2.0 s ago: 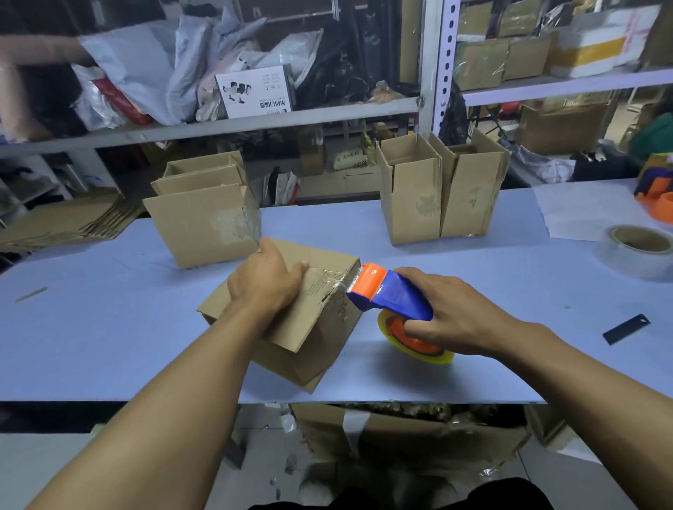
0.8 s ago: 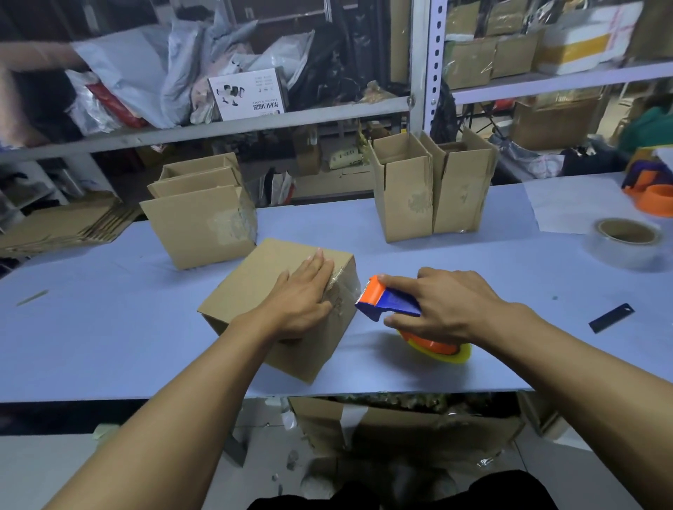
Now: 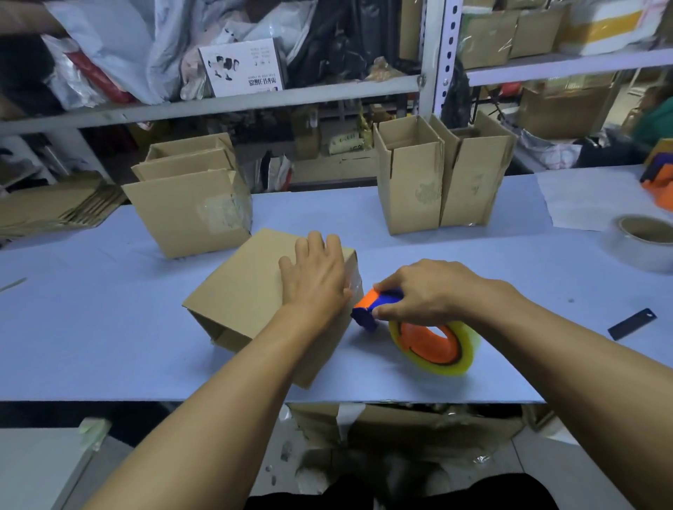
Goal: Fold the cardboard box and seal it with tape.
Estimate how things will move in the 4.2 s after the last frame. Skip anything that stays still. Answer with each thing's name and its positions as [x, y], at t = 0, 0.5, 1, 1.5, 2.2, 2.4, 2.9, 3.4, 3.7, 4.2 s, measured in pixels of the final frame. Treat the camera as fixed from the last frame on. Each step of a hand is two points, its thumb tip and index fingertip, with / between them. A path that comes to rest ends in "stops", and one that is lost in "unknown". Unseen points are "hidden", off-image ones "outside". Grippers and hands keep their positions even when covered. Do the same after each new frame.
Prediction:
small brown cardboard box: [278, 300] [283, 306] [283, 306] [280, 306] [277, 307] [279, 306] [274, 305] [275, 303] [278, 306] [291, 301]
orange and blue tape dispenser: [413, 326] [397, 262] [373, 278] [396, 328] [391, 333] [412, 340] [384, 339] [414, 289] [431, 301] [447, 303]
left hand: [340, 283]/[331, 257] [342, 218]/[346, 237] [315, 238]/[318, 251] [288, 262]/[278, 277] [309, 318]/[318, 265] [311, 317]/[319, 265] [326, 294]/[316, 285] [328, 312]/[321, 280] [310, 339]/[319, 292] [299, 323]/[299, 307]
right hand: [374, 304]/[374, 289] [391, 280]/[402, 218] [370, 293]/[361, 228] [391, 327]/[371, 276] [367, 320]/[364, 281] [388, 328]/[380, 285] [344, 318]/[362, 308] [405, 299]/[398, 260] [410, 326]/[389, 282] [317, 315]/[316, 306]

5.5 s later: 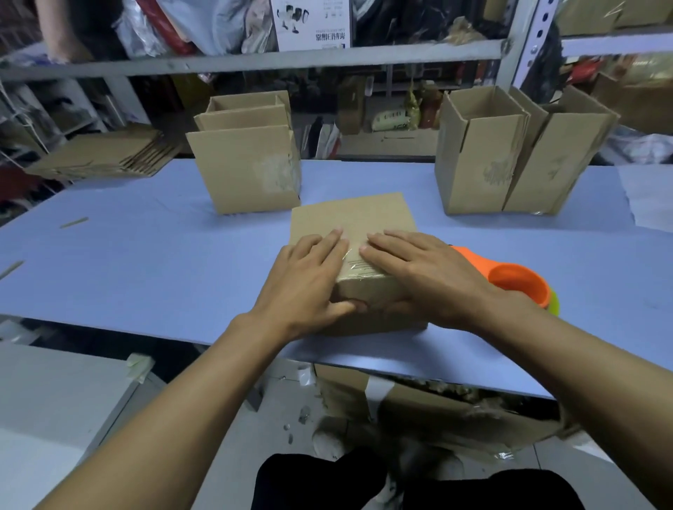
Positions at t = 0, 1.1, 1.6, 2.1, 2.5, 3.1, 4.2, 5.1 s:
small brown cardboard box: [356, 262] [361, 257] [363, 257] [367, 256] [392, 198] [374, 206] [365, 287] [370, 267]
left hand: [364, 302]/[346, 235] [359, 280]/[355, 244] [357, 290]/[347, 242] [353, 258]/[358, 230] [308, 147]/[299, 128] [311, 221]/[301, 223] [308, 329]/[324, 259] [366, 314]/[378, 290]
right hand: [376, 306]/[368, 250] [381, 277]/[374, 251] [387, 290]/[379, 247] [403, 327]/[373, 244] [406, 267]/[417, 180] [433, 201]/[454, 160] [395, 312]/[349, 268] [397, 300]/[384, 281]

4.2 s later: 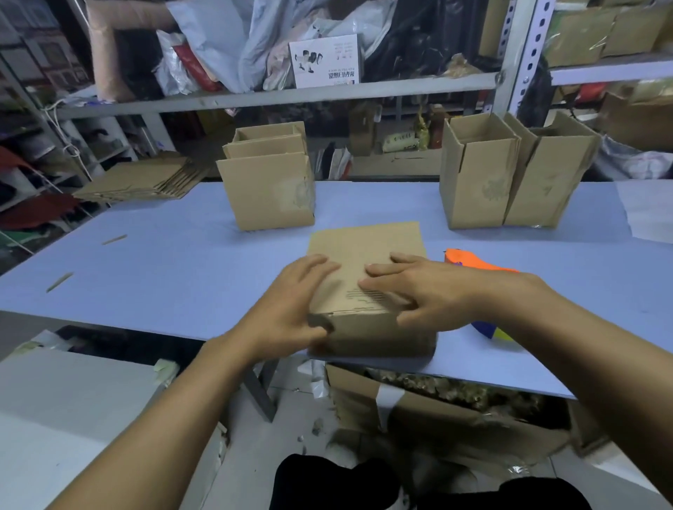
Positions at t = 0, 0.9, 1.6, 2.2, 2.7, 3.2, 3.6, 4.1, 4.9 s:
small brown cardboard box: [370, 287] [375, 271] [386, 271] [408, 283] [408, 283] [408, 283] [408, 283] [397, 275] [390, 274]
orange and blue tape dispenser: [487, 292] [487, 292] [525, 301] [529, 277] [548, 270] [522, 255] [520, 303] [503, 304] [572, 336]
left hand: [322, 327]/[336, 266] [373, 315]/[384, 293] [416, 310]/[406, 288] [472, 228]/[474, 239] [463, 242]/[469, 225] [430, 222]/[446, 217] [403, 243]/[408, 234] [391, 236]/[387, 228] [423, 288]/[432, 244]
right hand: [398, 311]/[357, 274] [401, 302]/[389, 286] [529, 310]/[527, 287] [556, 286]/[518, 252] [512, 303]/[524, 234] [495, 270]/[500, 214] [501, 309]/[495, 257] [482, 306]/[480, 264] [514, 310]/[509, 267]

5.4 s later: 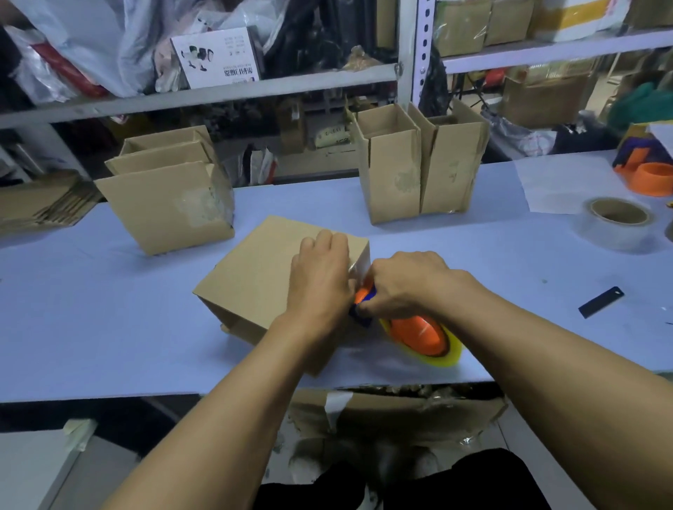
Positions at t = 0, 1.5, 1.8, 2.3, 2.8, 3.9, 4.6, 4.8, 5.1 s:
orange and blue tape dispenser: [408, 321] [387, 291] [405, 321] [398, 333] [420, 339] [403, 332] [452, 283] [444, 296] [447, 298]
left hand: [349, 275]/[342, 260] [300, 231]/[303, 249] [296, 248]/[298, 262] [309, 268]/[301, 238] [331, 301]/[337, 258] [335, 292]/[339, 276] [336, 305]/[332, 262] [319, 324]/[316, 261] [299, 349]/[313, 275]
right hand: [361, 304]/[377, 292] [380, 294]/[362, 228] [393, 313]/[374, 254] [382, 317]/[360, 263] [397, 326]/[384, 269] [343, 319]/[358, 303] [433, 301]/[412, 255] [426, 319]/[399, 265] [326, 332]/[319, 289]

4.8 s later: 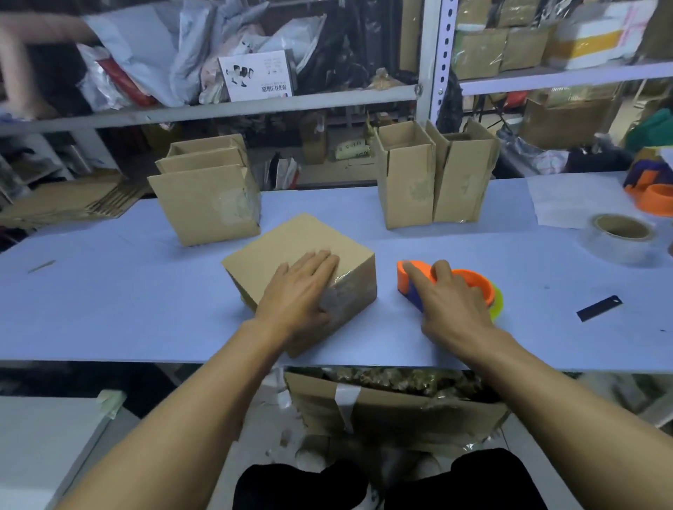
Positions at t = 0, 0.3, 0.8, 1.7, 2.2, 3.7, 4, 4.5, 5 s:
small brown cardboard box: [301, 279] [308, 282] [306, 277] [307, 274] [305, 275] [310, 270] [311, 269] [312, 268] [317, 206]
orange and blue tape dispenser: [448, 291] [462, 298] stops
left hand: [334, 308]/[334, 253] [316, 329]/[332, 264] [310, 304]/[313, 298] [330, 324]/[311, 270] [308, 304]/[312, 284] [318, 310]/[309, 262] [325, 322]/[310, 256] [297, 250]/[307, 243] [258, 213]/[265, 222]
right hand: [431, 311]/[409, 262] [341, 312]/[337, 276] [321, 288]/[328, 300] [324, 318]/[326, 267] [333, 297]/[331, 278] [326, 306]/[318, 265] [340, 316]/[321, 258] [351, 322]/[311, 243] [368, 238]/[384, 167]

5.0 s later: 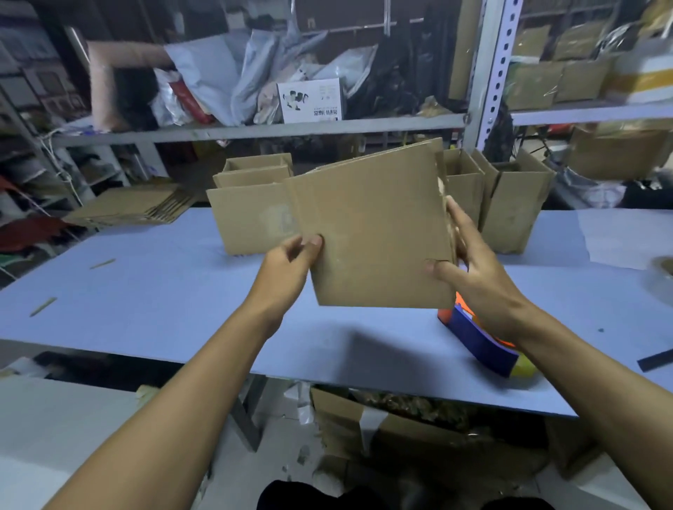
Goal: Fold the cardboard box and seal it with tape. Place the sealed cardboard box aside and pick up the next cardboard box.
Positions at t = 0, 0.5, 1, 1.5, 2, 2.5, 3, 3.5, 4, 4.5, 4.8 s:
small brown cardboard box: [373, 231] [333, 273] [261, 251] [250, 229] stops
small brown cardboard box: [465, 184] [465, 184] [465, 184] [465, 184] [465, 184] [465, 184] [435, 192] [381, 258] [358, 306] [358, 300] [360, 299]
left hand: [315, 233]/[318, 241] [287, 292]/[291, 279] [229, 276]/[229, 266] [226, 251]/[207, 250] [347, 286]/[339, 256] [440, 226]/[446, 202] [428, 190]/[434, 195] [352, 280]/[362, 262] [310, 339]/[328, 287] [363, 340]/[379, 310] [377, 332]/[381, 313]
right hand: [422, 267]/[442, 197] [376, 304]/[369, 280] [300, 271]/[299, 252] [288, 259]/[304, 243] [391, 286]/[393, 246] [463, 246]/[464, 217] [464, 241]/[470, 210] [414, 273]/[407, 238] [404, 333]/[380, 314] [384, 325]/[378, 311] [408, 317]/[411, 287]

